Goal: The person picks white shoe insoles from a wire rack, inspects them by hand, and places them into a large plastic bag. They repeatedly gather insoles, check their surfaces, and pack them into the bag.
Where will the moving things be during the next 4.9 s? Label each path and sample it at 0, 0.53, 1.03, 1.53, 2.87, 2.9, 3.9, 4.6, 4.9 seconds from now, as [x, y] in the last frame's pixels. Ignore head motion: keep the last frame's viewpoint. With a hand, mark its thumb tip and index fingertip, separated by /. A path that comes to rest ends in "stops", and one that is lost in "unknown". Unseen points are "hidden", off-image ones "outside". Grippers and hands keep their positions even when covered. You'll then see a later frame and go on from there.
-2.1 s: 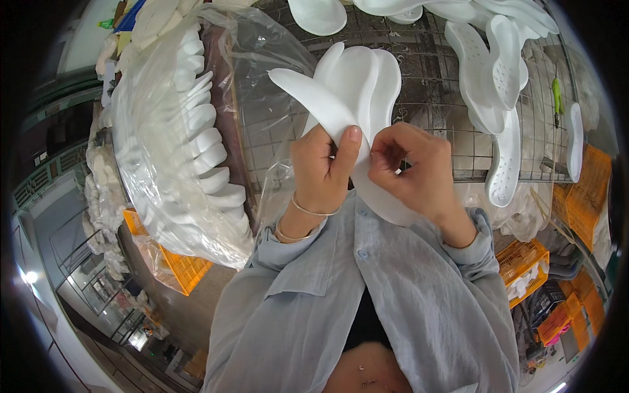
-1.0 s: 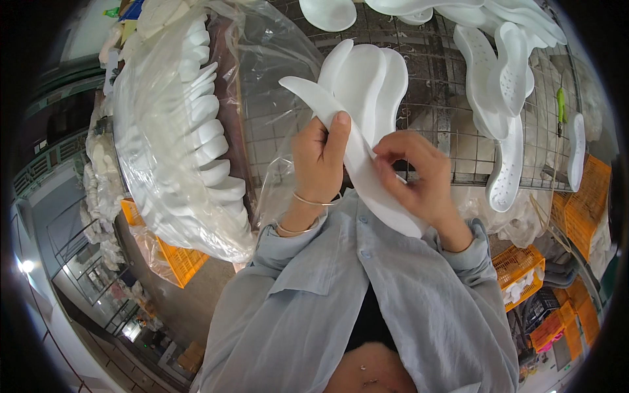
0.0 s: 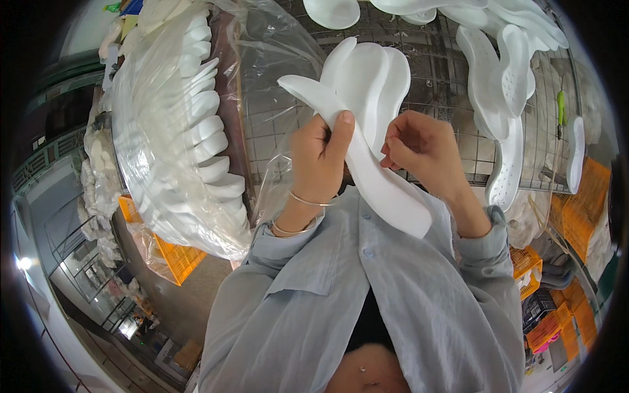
white foam insole: [360, 157] [361, 151] [378, 131] [370, 140] [394, 84] [384, 84] [358, 129] [346, 133] [330, 132]
left hand: [350, 112]/[350, 128] [360, 121]/[354, 134] [360, 117]/[361, 129] [355, 113]/[348, 137] [389, 140]/[374, 106] [377, 129]/[371, 97] [318, 104]/[377, 103] [294, 102]/[363, 65] [289, 102]/[365, 95]
right hand: [384, 145]/[387, 142] [378, 158]/[383, 147] [370, 183]/[364, 111] [364, 183]/[368, 111] [391, 121]/[399, 60] [381, 128]/[388, 63] [371, 122]/[375, 115] [390, 110]/[382, 83] [403, 176]/[379, 177]

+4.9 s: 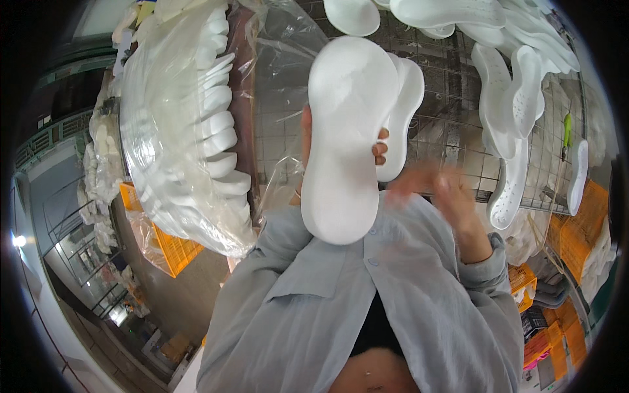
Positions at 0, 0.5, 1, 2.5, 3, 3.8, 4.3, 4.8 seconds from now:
white foam insole: [345, 140] [366, 147] [341, 150] [271, 128] stops
white foam insole: [333, 110] [333, 110] [333, 110] [333, 110] [333, 110] [321, 106] [328, 61] [328, 61]
nested pair of white insoles: [403, 108] [403, 108] [403, 108] [382, 117] [379, 123] [377, 117] [333, 118] [335, 125]
left hand: [307, 106]/[381, 105] [313, 117]/[363, 108] [303, 116]/[363, 116] [360, 169]/[359, 167] [357, 170]/[353, 166] [357, 147]/[353, 137] [332, 138]/[335, 119] [342, 164]/[337, 135]
right hand: [415, 189]/[391, 188] [397, 146]/[398, 140] [443, 100]/[445, 101] [371, 127]/[401, 119] [367, 134]/[399, 122] [376, 125]/[397, 109] [388, 176]/[388, 168] [389, 192]/[390, 189]

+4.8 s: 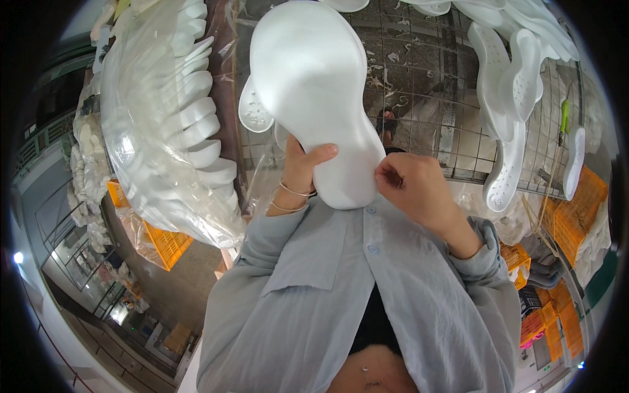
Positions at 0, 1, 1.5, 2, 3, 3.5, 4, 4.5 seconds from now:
white foam insole: [254, 110] [254, 110] [254, 110] [254, 110] [254, 110] [254, 110] [274, 68] [315, 62]
white foam insole: [314, 37] [314, 37] [314, 37] [314, 37] [314, 37] [314, 37] [314, 37] [332, 65]
nested pair of white insoles: [322, 106] [311, 121] [312, 122] [308, 124] [312, 120] [320, 107] [385, 76] [363, 83]
left hand: [331, 147]/[325, 116] [319, 147]/[316, 125] [320, 146]/[314, 125] [317, 142]/[308, 123] [330, 150]/[314, 127] [341, 137]/[331, 116] [275, 89]/[252, 65] [368, 90]/[288, 66]
right hand: [383, 176]/[384, 173] [366, 191]/[375, 176] [366, 194]/[371, 179] [379, 189]/[380, 180] [395, 175]/[396, 169] [380, 152]/[382, 116] [377, 111]/[408, 79] [469, 71]/[491, 65]

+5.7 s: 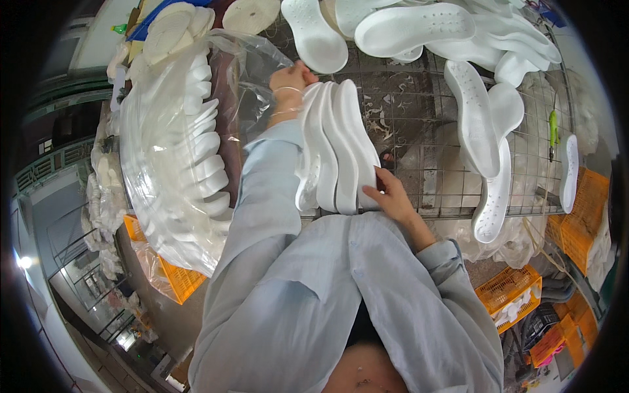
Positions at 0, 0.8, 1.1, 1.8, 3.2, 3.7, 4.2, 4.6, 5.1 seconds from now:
white foam insole: [307, 147] [268, 168] [264, 172] [134, 273] hidden hidden hidden hidden hidden
white foam insole: [316, 147] [285, 152] [281, 154] [127, 270] hidden hidden hidden hidden hidden
nested pair of white insoles: [339, 147] [333, 125] [323, 125] [163, 223] hidden hidden hidden hidden hidden
white foam insole: [361, 145] [344, 124] [333, 119] [132, 235] hidden hidden hidden hidden hidden
large clear plastic bag of insoles: [180, 152] [180, 152] [180, 152] [131, 231] [169, 61] stops
round cream buffing pad: [251, 14] [251, 14] [251, 14] [251, 14] [251, 14] [252, 15] [299, 42] [168, 38] [168, 38]
round cream buffing pad: hidden hidden hidden hidden [337, 22] [349, 25] [326, 56] [171, 35] [171, 35]
white foam insole: hidden hidden hidden hidden [358, 1] [352, 91] stops
white foam insole: hidden hidden hidden hidden outside outside outside outside [354, 37]
left hand: [304, 67]/[305, 73] [294, 175]/[299, 157] [296, 189]/[279, 167] [105, 255]/[107, 255] [318, 53]/[309, 43] [254, 16]/[248, 19] [265, 50]/[258, 34] [214, 44]/[192, 34] [340, 40]/[349, 43]
right hand: [366, 189]/[370, 167] [372, 141]/[365, 134] [348, 187]/[358, 138] [189, 239]/[152, 209] [370, 54]/[358, 30] [343, 18]/outside [330, 23]/outside [418, 7]/outside outside

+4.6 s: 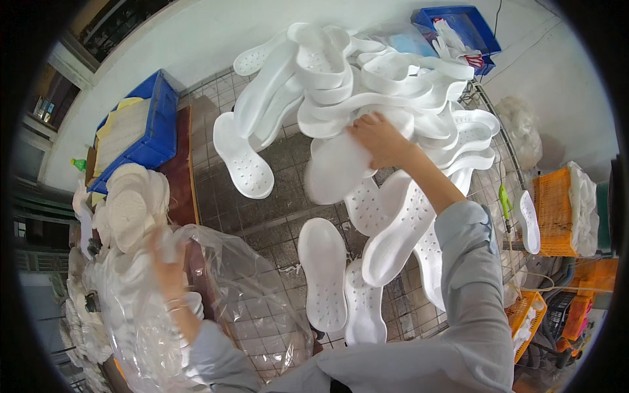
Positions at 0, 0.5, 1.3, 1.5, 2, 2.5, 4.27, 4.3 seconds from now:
white foam insole: [352, 157] [311, 220] [231, 300] [242, 291] [252, 312] [265, 348] [271, 335] [269, 335]
white foam insole: [364, 106] [362, 99] [368, 282] stops
white foam insole: hidden hidden [271, 157] [271, 186] [258, 292] [255, 342] stops
white foam insole: hidden hidden hidden hidden [289, 193] [285, 199] [304, 314] [304, 314]
white foam insole: hidden hidden hidden hidden [309, 117] [309, 117] [305, 200] [310, 200]
left hand: [181, 247]/[155, 233] [300, 232]/[308, 228] [236, 316]/[233, 305] [251, 308]/[246, 299] [257, 329]/[251, 317] [249, 358]/[248, 346] [251, 327]/[267, 320] [248, 328]/[263, 321]
right hand: [367, 167]/[355, 137] [358, 138]/[351, 111] [290, 172]/[279, 172] [292, 135]/[278, 129] [312, 210]/[306, 206] [312, 244]/[285, 237] [295, 208]/[298, 203] [299, 203]/[301, 196]

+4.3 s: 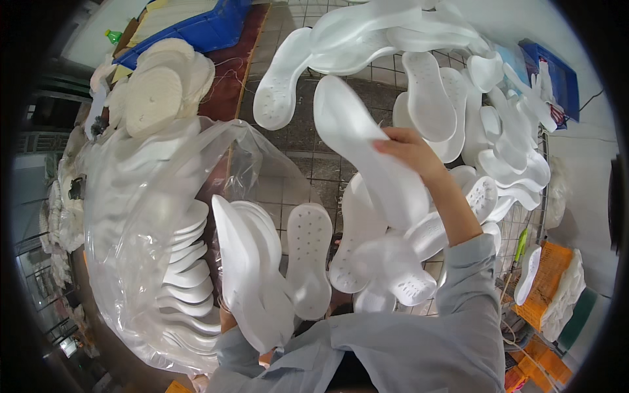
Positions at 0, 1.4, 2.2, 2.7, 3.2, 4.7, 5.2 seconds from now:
large clear plastic bag of insoles: [152, 241] [152, 241] [152, 241] [152, 241] [152, 241] [135, 296] [148, 285]
white foam insole: [265, 273] [276, 298] [211, 290] [234, 288] [237, 290] [191, 330] [190, 304]
white foam insole: [252, 273] [276, 296] [219, 286] [246, 285] [254, 286] [192, 326] [188, 292]
white foam insole: [371, 149] [304, 197] [328, 246] [293, 233] stops
left hand: [246, 259]/[264, 255] [264, 297]/[278, 290] [224, 297]/[213, 292] [251, 308]/[234, 282] [232, 294]/[239, 279] [113, 310]/[114, 295] [118, 322]/[105, 313]
right hand: [370, 148]/[371, 142] [430, 157]/[436, 141] [332, 210]/[311, 208] [300, 293]/[310, 280] [305, 289]/[320, 264] [156, 311]/[135, 266] [159, 282]/[142, 257]

